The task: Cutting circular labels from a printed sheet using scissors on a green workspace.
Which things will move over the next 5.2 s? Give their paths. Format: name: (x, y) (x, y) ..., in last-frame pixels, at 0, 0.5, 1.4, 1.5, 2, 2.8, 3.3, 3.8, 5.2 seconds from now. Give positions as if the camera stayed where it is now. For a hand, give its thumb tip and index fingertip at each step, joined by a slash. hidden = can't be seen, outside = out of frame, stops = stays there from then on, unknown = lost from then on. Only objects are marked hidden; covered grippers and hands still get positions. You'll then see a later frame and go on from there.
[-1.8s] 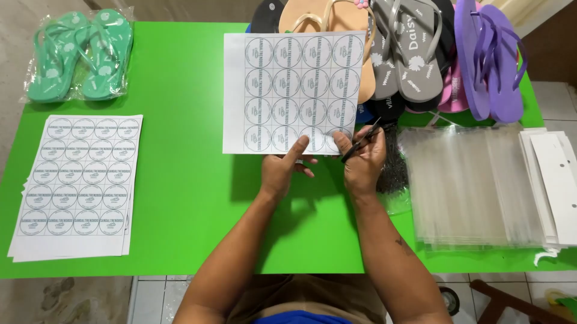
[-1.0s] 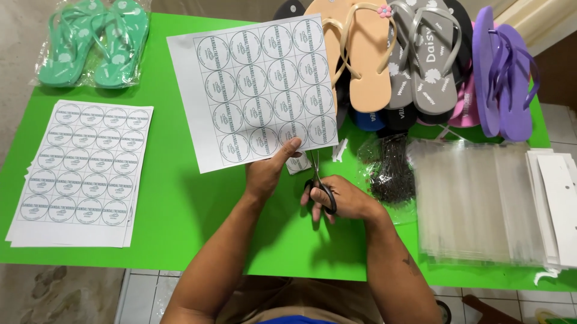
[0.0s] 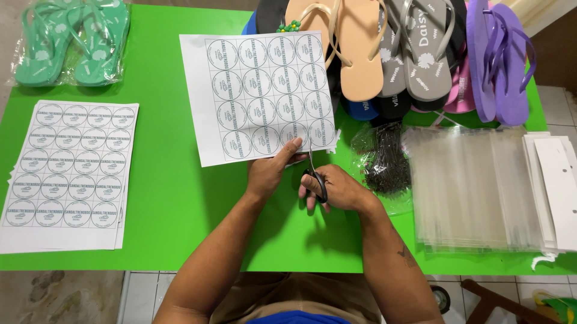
left hand: (301, 141)/(300, 146) (302, 142)/(300, 142) (299, 142)/(297, 142) (300, 142)/(297, 142) (300, 143)/(295, 142) (298, 143)/(294, 141) (298, 144)/(292, 141) (307, 144)/(299, 146) (313, 143)/(303, 153)

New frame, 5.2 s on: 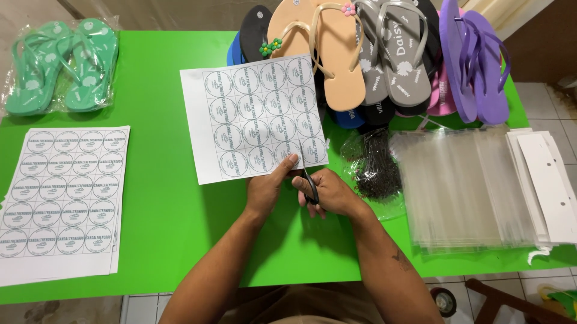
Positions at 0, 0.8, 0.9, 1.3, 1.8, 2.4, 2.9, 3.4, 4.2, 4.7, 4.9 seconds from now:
left hand: (302, 154)/(293, 164) (302, 153)/(291, 162) (296, 153)/(285, 161) (293, 153)/(282, 156) (295, 146)/(285, 153) (294, 150)/(284, 151) (298, 153)/(284, 151) (302, 153)/(291, 150) (299, 153)/(288, 150) (302, 143)/(291, 147) (305, 142)/(294, 148)

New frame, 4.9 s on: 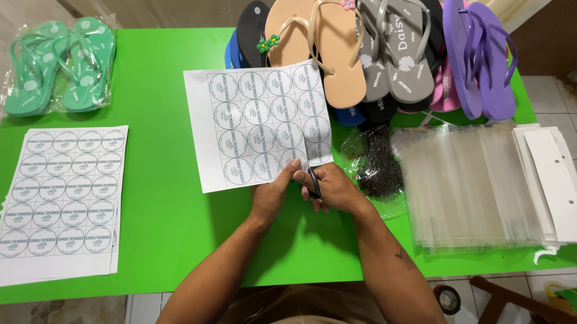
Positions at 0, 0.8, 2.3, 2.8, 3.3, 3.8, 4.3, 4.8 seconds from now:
printed sheet of circular labels: (258, 123) (259, 125) (259, 125) (268, 120) (267, 120) (266, 121) (271, 125) (278, 126)
black-handled scissors: (309, 168) (310, 168) (311, 169) (317, 167) (316, 166) (316, 165) (318, 164) (323, 163)
left hand: (304, 141)/(293, 147) (296, 150)/(287, 151) (297, 163)/(289, 153) (304, 168)/(290, 157) (303, 168)/(293, 155) (301, 168)/(289, 154) (306, 168)/(304, 164) (313, 169)/(303, 161)
right hand: (293, 172)/(306, 199) (293, 174)/(307, 200) (295, 179)/(306, 197) (299, 175)/(307, 194) (299, 173)/(307, 193) (299, 171)/(308, 193) (301, 171)/(310, 192) (306, 168)/(321, 192)

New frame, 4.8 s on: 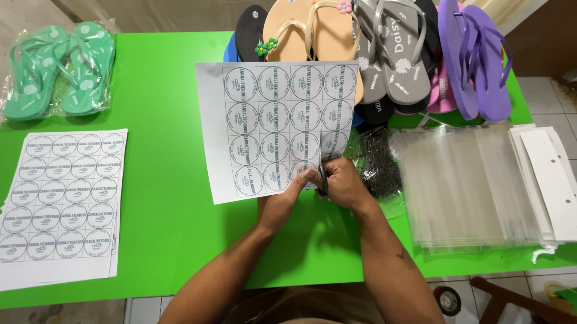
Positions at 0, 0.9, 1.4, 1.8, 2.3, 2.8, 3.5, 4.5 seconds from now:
printed sheet of circular labels: (276, 128) (276, 126) (275, 127) (276, 128) (282, 129) (282, 129) (282, 130) (289, 131)
left hand: (311, 170)/(302, 162) (309, 170)/(300, 157) (307, 166)/(303, 159) (304, 158)/(304, 156) (311, 171)/(295, 153) (311, 171)/(293, 152) (311, 169)/(295, 149) (318, 171)/(297, 150)
right hand: (304, 170)/(320, 193) (305, 167)/(320, 195) (303, 167)/(319, 196) (303, 169)/(320, 196) (308, 164)/(322, 191) (308, 163)/(323, 191) (309, 162)/(323, 191) (313, 160)/(326, 190)

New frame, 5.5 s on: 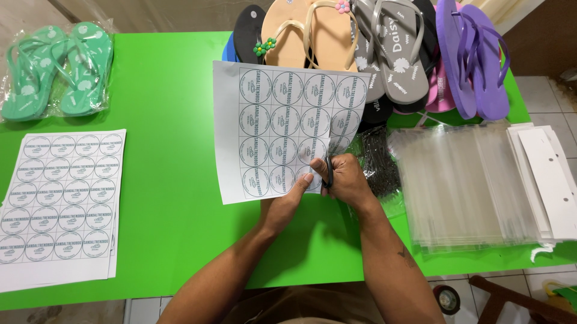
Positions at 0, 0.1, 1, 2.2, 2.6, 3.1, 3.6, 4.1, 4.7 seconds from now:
printed sheet of circular labels: (287, 131) (287, 131) (294, 132) (299, 132) (299, 131) (299, 131) (299, 132) (305, 133) (304, 133)
black-handled scissors: (328, 157) (329, 157) (336, 153) (341, 151) (342, 150) (340, 149) (341, 149) (347, 148) (347, 148)
left hand: (315, 169)/(297, 151) (315, 168)/(298, 150) (319, 173)/(300, 155) (328, 176)/(315, 164) (326, 177)/(313, 162) (322, 173)/(310, 160) (324, 175)/(308, 160) (328, 181)/(312, 163) (331, 181)/(312, 162)
right hand: (311, 159)/(325, 189) (312, 159)/(325, 189) (318, 154)/(328, 186) (323, 151)/(333, 182) (323, 151)/(334, 182) (323, 150)/(332, 184) (323, 150)/(332, 184) (329, 146)/(335, 179) (328, 146)/(335, 179)

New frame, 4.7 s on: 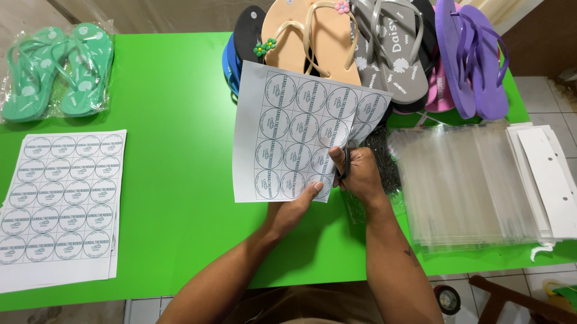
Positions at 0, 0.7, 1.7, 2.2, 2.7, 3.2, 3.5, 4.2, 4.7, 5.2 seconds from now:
printed sheet of circular labels: (305, 133) (309, 134) (309, 135) (313, 137) (313, 137) (317, 138) (317, 138) (318, 139) (319, 139) (304, 139)
black-handled scissors: (347, 148) (352, 146) (352, 146) (358, 143) (358, 143) (362, 143) (363, 142) stops
right hand: (328, 146)/(335, 179) (335, 143)/(339, 174) (334, 142)/(339, 175) (342, 138)/(344, 174) (340, 139)/(344, 176) (345, 136)/(348, 172) (345, 137)/(349, 173) (348, 136)/(350, 172) stops

